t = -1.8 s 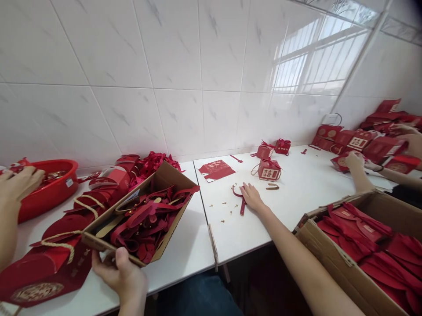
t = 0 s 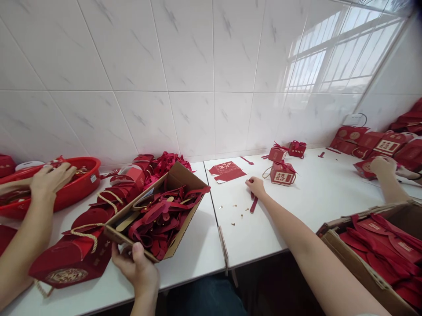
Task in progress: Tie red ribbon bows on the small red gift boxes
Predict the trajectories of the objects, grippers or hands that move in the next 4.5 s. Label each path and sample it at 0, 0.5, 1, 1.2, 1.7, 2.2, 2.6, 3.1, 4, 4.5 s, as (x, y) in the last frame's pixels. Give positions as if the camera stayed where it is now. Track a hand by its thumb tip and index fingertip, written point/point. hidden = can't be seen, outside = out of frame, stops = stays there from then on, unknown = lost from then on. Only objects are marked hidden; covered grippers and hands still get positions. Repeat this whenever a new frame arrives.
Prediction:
cardboard box of red straps: (159, 213) (163, 218) (161, 222) (160, 220) (162, 215) (160, 214) (158, 214) (166, 216) (162, 213) (161, 212)
straight red strap: (254, 204) (254, 204) (254, 204) (254, 204) (254, 204) (253, 205) (263, 220) hidden hidden hidden
curved red strap with brass pins: (250, 186) (173, 171) hidden hidden hidden hidden hidden hidden hidden hidden
right hand: (244, 180)/(248, 184) (172, 168)/(181, 175) (153, 192)/(158, 189) (145, 193)/(159, 192) (215, 164)/(207, 160) (254, 199)/(253, 189) (267, 219)/(261, 211) (259, 219)/(259, 219) (248, 216)/(260, 201) (229, 200)/(227, 195)

